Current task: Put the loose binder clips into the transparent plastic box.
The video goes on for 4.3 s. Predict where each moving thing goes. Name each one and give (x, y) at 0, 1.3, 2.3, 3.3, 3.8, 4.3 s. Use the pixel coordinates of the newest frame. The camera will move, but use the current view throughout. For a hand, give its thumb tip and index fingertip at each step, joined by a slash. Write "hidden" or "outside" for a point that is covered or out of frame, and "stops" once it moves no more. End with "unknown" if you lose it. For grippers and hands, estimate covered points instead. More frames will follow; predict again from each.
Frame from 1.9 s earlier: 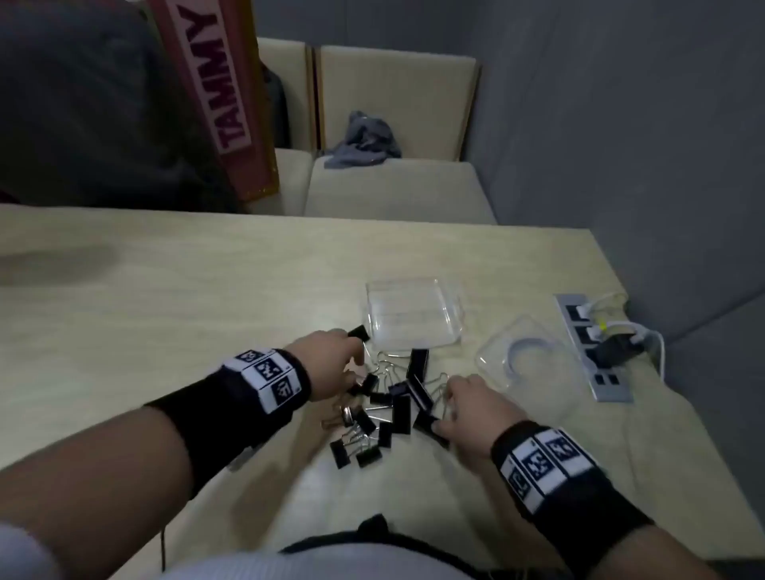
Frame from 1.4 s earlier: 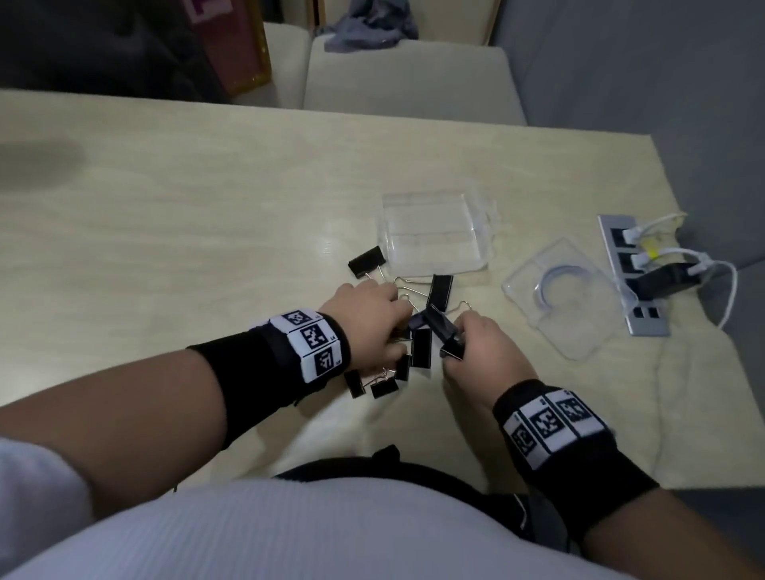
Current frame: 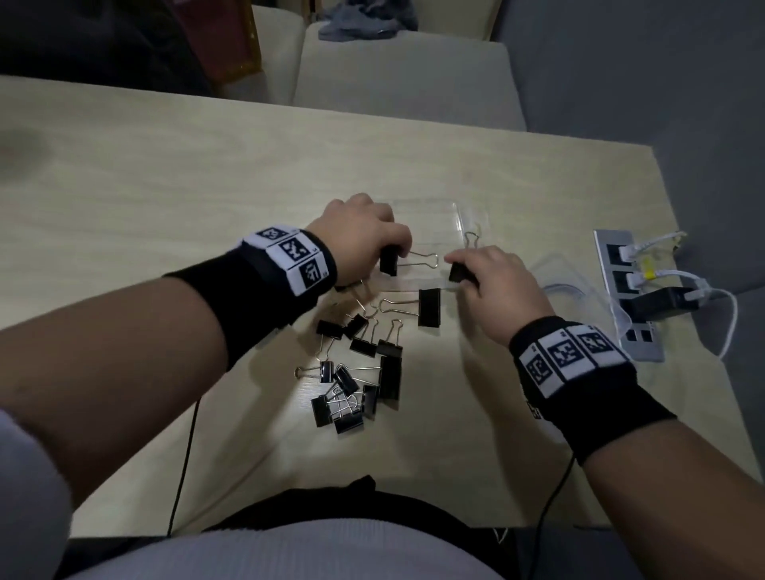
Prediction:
large black binder clip: (390, 259) (371, 284) stops
large black binder clip: (461, 271) (426, 290) (399, 289) stops
large black binder clip: (390, 378) (390, 378) (399, 391) (459, 284) (454, 304) (454, 304)
large black binder clip: (429, 307) (429, 307) (429, 307) (429, 307) (411, 350) (463, 298)
small black binder clip: (322, 410) (322, 410) (306, 375) stops
left hand: (375, 246)/(405, 246) (350, 421)/(363, 366) (362, 355)/(361, 346) (337, 282)/(343, 274) (341, 283)/(341, 254) (329, 276)/(335, 261)
right hand: (470, 279)/(448, 254) (437, 294)/(417, 265) (392, 409)/(397, 363) (460, 293)/(457, 296) (408, 357)/(419, 331) (448, 304)/(460, 283)

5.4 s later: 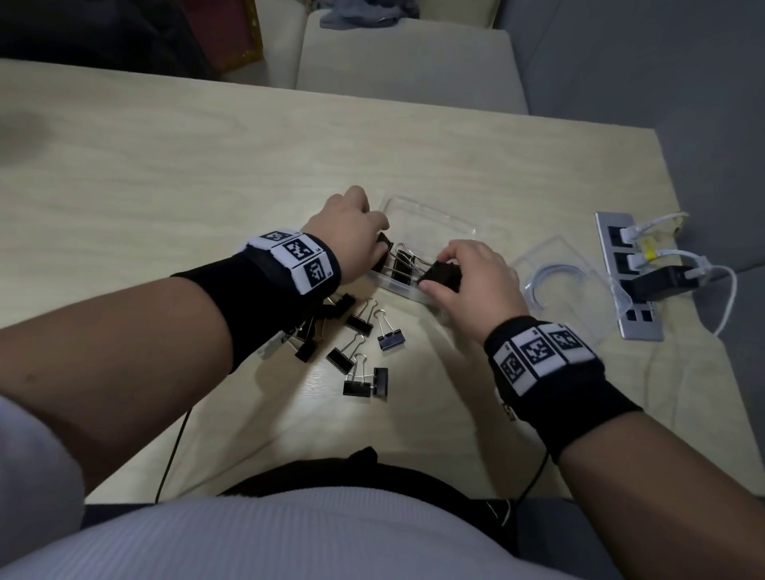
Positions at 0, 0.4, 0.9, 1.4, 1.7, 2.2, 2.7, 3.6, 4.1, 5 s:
small black binder clip: (356, 389) (356, 389) (356, 389) (356, 389) (356, 389) (356, 389) (356, 389) (356, 389) (392, 365) (443, 246)
small black binder clip: (380, 381) (380, 381) (399, 367) (418, 349) (447, 288) (471, 198) (462, 241) stops
small black binder clip: (359, 325) (359, 325) (359, 325) (359, 325) (359, 325) (359, 325) (359, 325) (359, 325) (403, 331) (418, 256)
small dark binder clip: (391, 340) (384, 343) (409, 336) (438, 314) (456, 300) (418, 235) (418, 235) (418, 235) (418, 235) hidden
small black binder clip: (343, 305) (343, 305) (344, 285) (341, 288) (379, 213) (405, 180) (419, 203) (408, 217) stops
small black binder clip: (306, 349) (306, 349) (321, 333) (335, 319) (348, 281) (348, 281) (348, 281) (343, 287) (353, 273) (374, 245)
small black binder clip: (325, 311) (325, 311) (344, 271) (360, 236) (369, 217) (421, 218) stops
left hand: (386, 243)/(383, 228) (334, 285)/(335, 261) (323, 332)/(334, 324) (351, 314)/(368, 290) (393, 240)/(399, 206) (414, 189)/(417, 172) (409, 190)/(423, 185) (337, 311)/(353, 275) (345, 281)/(334, 269) (373, 258)/(379, 254)
right hand: (425, 280)/(439, 261) (378, 363)/(376, 331) (397, 374)/(394, 355) (417, 358)/(407, 349) (431, 303)/(427, 290) (468, 207)/(457, 198) (480, 229)/(479, 205) (358, 379)/(340, 332) (390, 373)/(396, 345) (459, 242)/(449, 215)

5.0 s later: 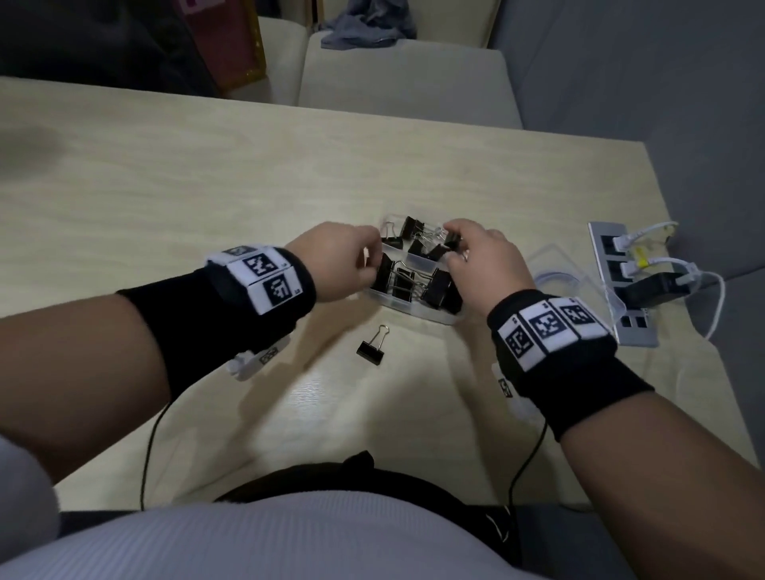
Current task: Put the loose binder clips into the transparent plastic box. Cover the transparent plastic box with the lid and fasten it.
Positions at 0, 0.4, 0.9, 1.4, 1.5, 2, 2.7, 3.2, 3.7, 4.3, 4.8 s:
transparent plastic box: (420, 268) (420, 268) (417, 291) (413, 296) stops
clear plastic lid with handle: (559, 285) (559, 285) (559, 285) (559, 285) (557, 305) (560, 312) (407, 305) (420, 298) (425, 294) (450, 249) (420, 302)
small black binder clip: (439, 251) (440, 270) (440, 270) (440, 270) (440, 270) (440, 270) hidden hidden hidden hidden hidden
small black binder clip: (371, 353) (370, 360) (409, 251) (400, 250) (400, 250) (400, 250) hidden hidden hidden hidden hidden
left hand: (372, 266)/(378, 262) (374, 362)/(387, 350) (414, 260)/(419, 234) (386, 304)/(387, 250) (386, 306)/(386, 250) (386, 309)/(385, 255) (364, 241)/(358, 219) (358, 260)/(362, 232) (361, 256)/(370, 221) (368, 213)/(380, 216) (373, 279)/(369, 265)
right hand: (455, 250)/(446, 225) (438, 305)/(434, 285) (441, 348)/(426, 330) (505, 330)/(540, 306) (513, 338)/(535, 317) (522, 320)/(528, 316) (473, 313)/(458, 312) (486, 282)/(483, 268) (480, 295)/(485, 276) (523, 250)/(509, 251) (473, 292)/(476, 279)

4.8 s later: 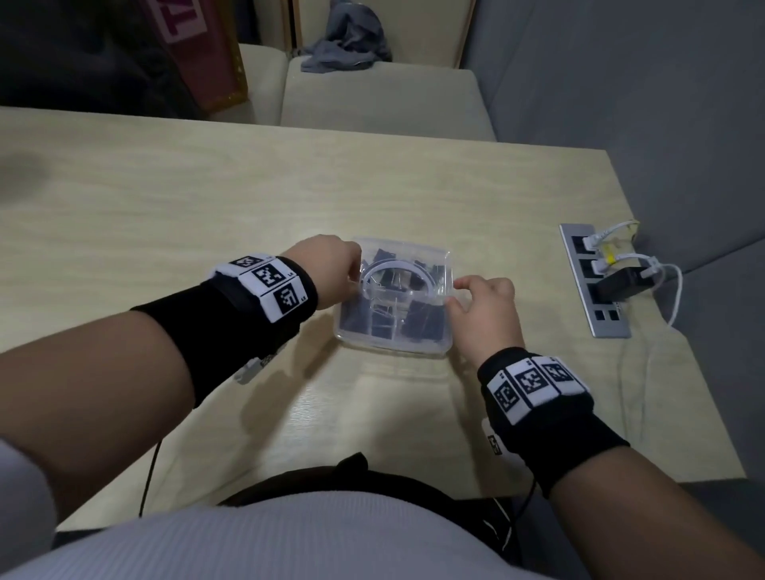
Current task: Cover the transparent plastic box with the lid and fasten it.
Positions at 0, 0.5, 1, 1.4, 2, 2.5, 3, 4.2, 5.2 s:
left hand: (358, 284)/(353, 271) (361, 268)/(353, 253) (357, 273)/(330, 283) (358, 271)/(343, 266) (350, 263)/(327, 276) (346, 265)/(334, 266) (354, 267)/(347, 231) (351, 290)/(365, 245) (355, 278)/(333, 278)
right hand: (454, 292)/(455, 281) (452, 287)/(455, 291) (452, 293)/(461, 296) (453, 291)/(457, 268) (448, 291)/(456, 265) (452, 286)/(454, 262) (459, 289)/(447, 259) (419, 312)/(425, 257) (452, 299)/(453, 300)

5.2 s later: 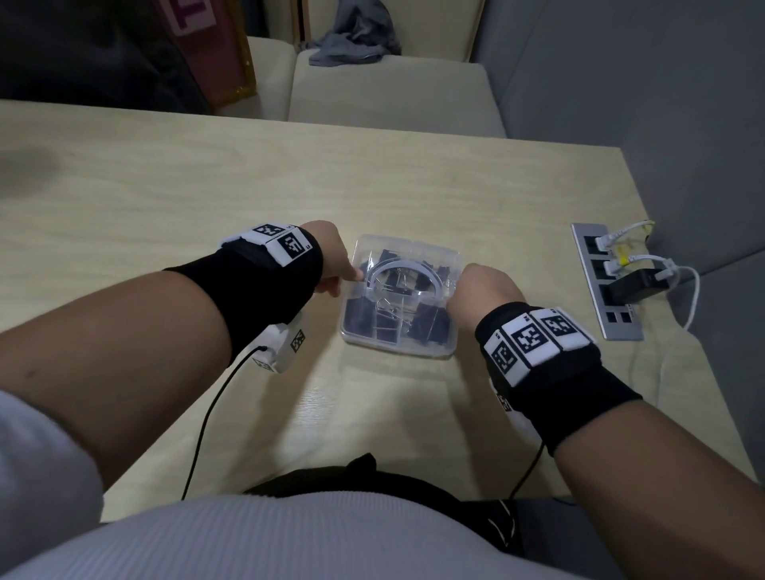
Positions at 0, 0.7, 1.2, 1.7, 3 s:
left hand: (364, 277)/(342, 277) (333, 271)/(343, 273) (364, 275)/(346, 281) (351, 281)/(337, 289) (405, 339)/(423, 262)
right hand: (462, 300)/(463, 300) (370, 347)/(378, 275) (372, 349)/(379, 278) (373, 348)/(380, 282) (454, 301)/(468, 315)

